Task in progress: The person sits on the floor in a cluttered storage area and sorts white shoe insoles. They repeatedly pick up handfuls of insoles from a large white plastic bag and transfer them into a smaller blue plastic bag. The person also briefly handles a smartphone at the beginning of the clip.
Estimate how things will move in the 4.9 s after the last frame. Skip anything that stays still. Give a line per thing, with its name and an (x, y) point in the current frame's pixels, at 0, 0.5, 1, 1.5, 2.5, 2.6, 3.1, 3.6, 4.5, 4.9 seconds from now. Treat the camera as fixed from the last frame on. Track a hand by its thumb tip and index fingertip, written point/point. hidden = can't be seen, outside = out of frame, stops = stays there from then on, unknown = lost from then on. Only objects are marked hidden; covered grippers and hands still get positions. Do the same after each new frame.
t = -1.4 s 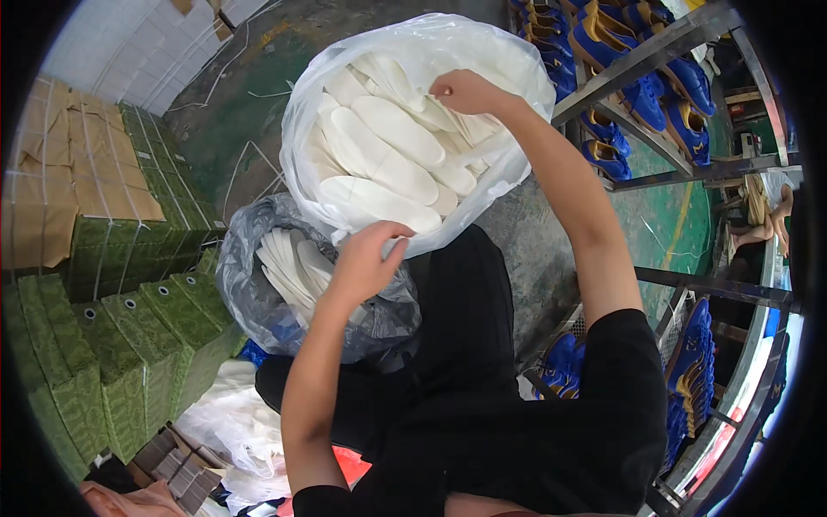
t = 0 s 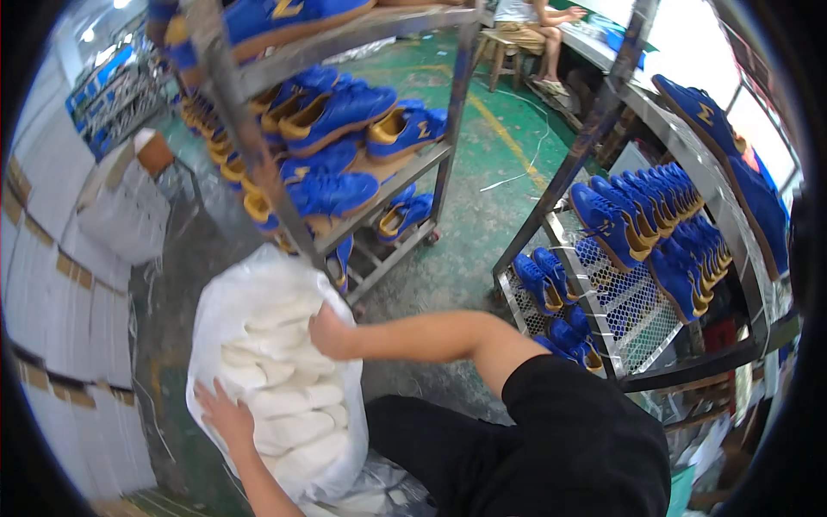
large white plastic bag of insoles: (275, 381) (283, 367) (289, 375) stops
smaller blue-grey plastic bag: (375, 494) (375, 494) (375, 494) (375, 494) (375, 494) (375, 494) (375, 494) (348, 513) (361, 504) (350, 510)
stack of white insoles: hidden hidden (266, 341) (279, 337) (280, 340) (281, 341) (265, 343) (264, 322) (348, 438) (334, 507)
left hand: (241, 406)/(217, 383) (260, 395)/(235, 388) (247, 349)/(250, 354) (269, 338)/(265, 341) (274, 340)/(259, 352) (274, 340)/(259, 352) (268, 340)/(258, 347) (371, 507)/(363, 503) outside outside
right hand: (323, 351)/(312, 328) (306, 360)/(285, 322) (299, 344)/(279, 319) (289, 334)/(284, 317) (291, 332)/(286, 318) (291, 332)/(286, 318) (299, 354)/(279, 319) (290, 327)/(269, 302) (341, 448)/(322, 419) (361, 501)/(341, 487)

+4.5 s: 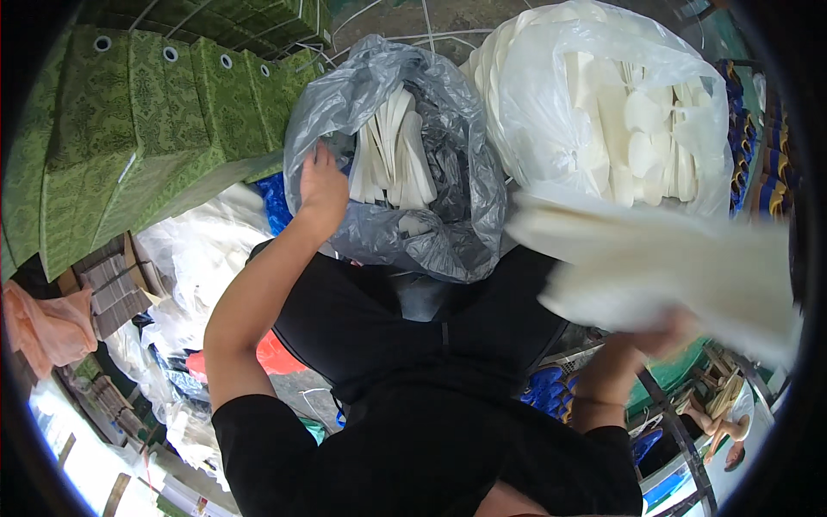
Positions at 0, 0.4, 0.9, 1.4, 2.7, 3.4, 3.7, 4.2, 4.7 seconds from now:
smaller blue-grey plastic bag: (394, 162) (401, 151) (417, 149) stops
stack of white insoles: (653, 271) (437, 146) (410, 171) (452, 262) (476, 263) (469, 257) (459, 255) (424, 246) (413, 230)
thin bundle of white insoles: hidden hidden hidden hidden hidden (639, 141) (628, 129) (679, 138) (462, 221)
left hand: (338, 191)/(335, 172) (345, 159)/(333, 119) (437, 213)/(426, 166) (439, 253)/(447, 225) (457, 261)/(457, 232) (437, 265)/(449, 233) (415, 268)/(457, 234) (386, 219)/(439, 202) (388, 206)/(420, 198)
right hand: (644, 259)/(672, 241) (449, 189)/(474, 164) (417, 242)/(457, 171) (452, 313)/(466, 234) (463, 297)/(487, 244) (631, 171)/(652, 135) (638, 154)/(652, 114) (657, 151)/(696, 114) (457, 210)/(485, 184)

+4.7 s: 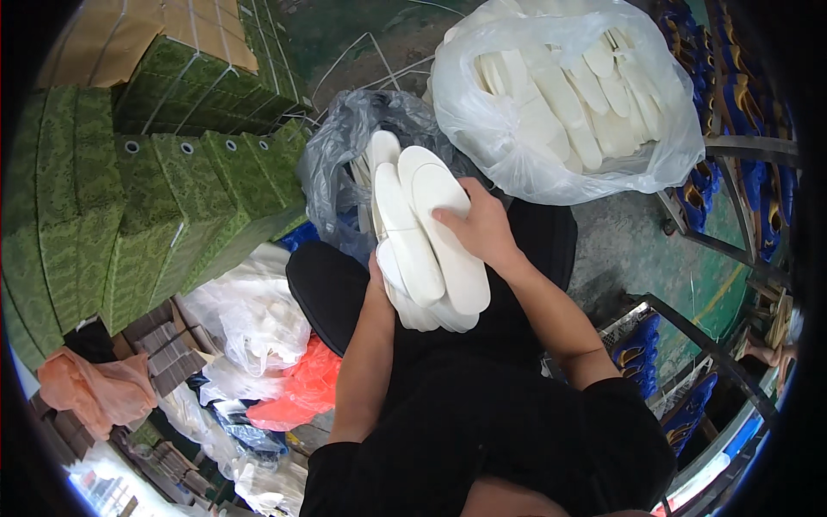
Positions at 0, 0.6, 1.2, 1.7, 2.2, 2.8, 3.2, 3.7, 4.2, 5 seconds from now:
stack of white insoles: (408, 246) (401, 234) (409, 227) (409, 184) (431, 173) hidden hidden hidden hidden hidden
thin bundle of white insoles: (443, 226) (426, 206) (430, 200) hidden hidden hidden hidden hidden hidden hidden
stack of white insoles: hidden hidden hidden hidden hidden (526, 117) (526, 117) (525, 108) (499, 115) (502, 117)
left hand: (387, 233)/(413, 219) (371, 219)/(403, 201) (375, 216)/(405, 207) (407, 168)/(394, 170) (471, 252)/(462, 251) (459, 145)/(449, 146) (463, 151)/(452, 150) (489, 125)/(486, 121) (463, 103)/(450, 86) (464, 105)/(459, 94)
right hand: (434, 218)/(455, 190) (425, 193)/(417, 186) (423, 208)/(434, 190) (427, 185)/(449, 162) (609, 116)/(611, 107) (553, 6)/outside (513, 159)/(516, 138) (496, 148)/(515, 116) (505, 133)/(510, 112) (505, 153)/(518, 104)

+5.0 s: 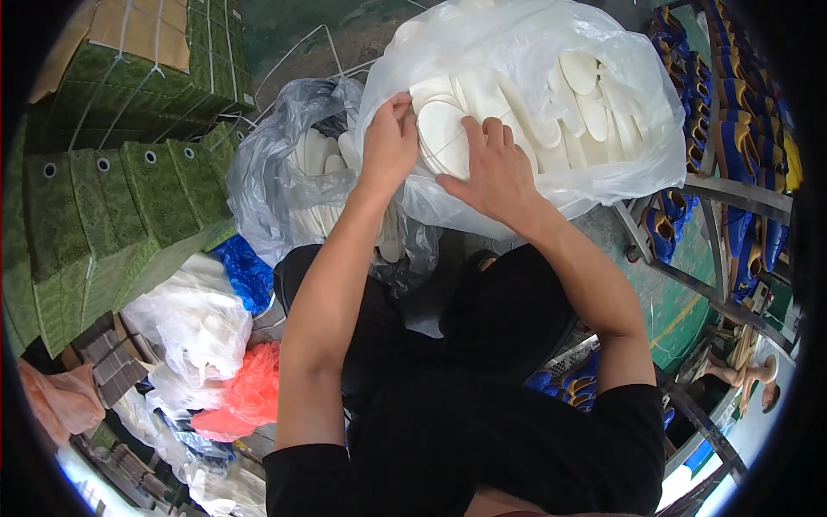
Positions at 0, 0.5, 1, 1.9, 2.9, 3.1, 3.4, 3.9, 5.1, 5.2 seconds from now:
smaller blue-grey plastic bag: (323, 187) (323, 187) (323, 187) (323, 187) (323, 187) (323, 187) (330, 188) (294, 191) (330, 182) (330, 182)
stack of white insoles: (450, 136) (465, 135) (473, 138) (493, 133) (484, 120) (556, 132) (695, 139) (387, 220) (356, 172) (356, 172)
small stack of white insoles: hidden hidden hidden hidden hidden hidden hidden hidden (557, 212) (481, 203)
left hand: (410, 115)/(407, 101) (400, 157)/(396, 147) (446, 142)/(431, 116) (478, 156)/(443, 118) (463, 140)/(464, 147) (374, 169)/(366, 160) (301, 212)/(308, 196) (253, 175)/(258, 155) (268, 192)/(258, 176) (269, 191)/(259, 176)
right hand: (452, 175)/(476, 118) (465, 154)/(491, 109) (501, 142)/(510, 112) (486, 177)/(511, 121) (470, 146)/(524, 97) (530, 132)/(570, 87) (713, 244)/(740, 226) (401, 210)/(408, 191) (604, 169)/(597, 138) (540, 165)/(534, 135)

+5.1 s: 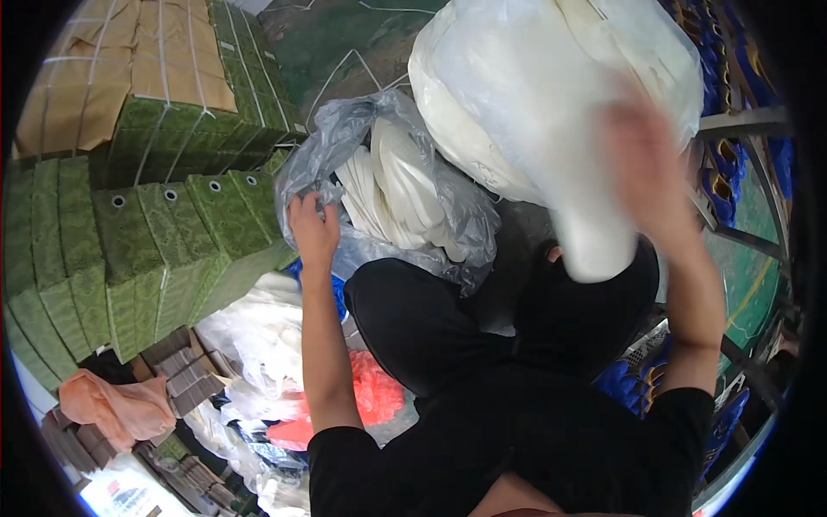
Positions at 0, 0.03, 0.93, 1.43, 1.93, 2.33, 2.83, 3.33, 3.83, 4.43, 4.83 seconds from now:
large white plastic bag of insoles: (556, 90) (556, 90) (572, 108) (553, 100) stops
smaller blue-grey plastic bag: (385, 194) (384, 194) (363, 184) stops
small stack of white insoles: (588, 174) (513, 180) hidden hidden hidden hidden hidden hidden hidden hidden hidden
stack of white insoles: hidden hidden (522, 119) (514, 106) (534, 121) (544, 125) (545, 130) (543, 121) (552, 109) (519, 109) (526, 120)
left hand: (328, 210)/(316, 197) (329, 208)/(318, 197) (427, 129)/(420, 132) (469, 88)/(477, 94) (485, 64)/(493, 73) (503, 65)/(516, 75) (516, 67)/(521, 75) (506, 69)/(513, 80) (506, 68)/(522, 77) (464, 23)/(454, 17) (502, 68)/(484, 58)
right hand: (619, 119)/(605, 92) (557, 131)/(547, 105) (479, 190)/(481, 183) (506, 130)/(509, 80) (554, 119)/(542, 87) (555, 116)/(541, 82) (555, 118)/(539, 79) (531, 133)/(535, 62) (509, 134)/(520, 68) (534, 143)/(544, 80) (530, 172)/(556, 108)

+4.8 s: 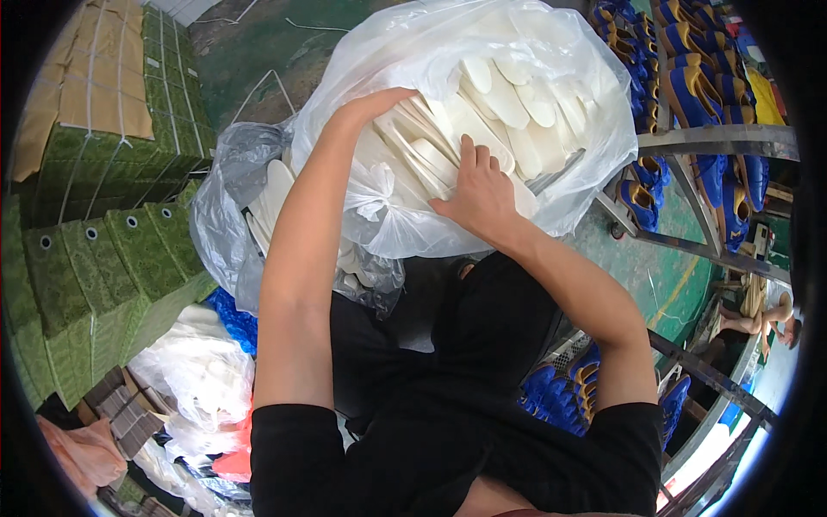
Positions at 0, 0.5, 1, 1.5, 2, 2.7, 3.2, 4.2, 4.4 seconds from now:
large white plastic bag of insoles: (465, 129) (465, 129) (465, 129) (465, 129) (465, 129) (466, 133) (482, 97) (498, 95) (503, 92)
smaller blue-grey plastic bag: (278, 217) (278, 217) (291, 214) (250, 232) (275, 230) (376, 216) stops
stack of white insoles: (439, 149) (442, 154) (658, 115) (327, 284) (269, 231) hidden hidden hidden hidden
left hand: (420, 94)/(404, 82) (430, 142)/(418, 117) (236, 258)/(215, 230) (181, 283)/(182, 269) (186, 313)/(191, 292) (397, 166)/(384, 139) outside (530, 43)/(491, 25) (529, 54)/(467, 13)
right hand: (440, 200)/(472, 136) (448, 194)/(469, 127) (669, 152)/(682, 92) (315, 268)/(295, 241) (255, 269)/(258, 232) (506, 107)/(509, 74) (587, 28)/(599, 8) (560, 62)/(570, 50) (559, 74)/(574, 61)

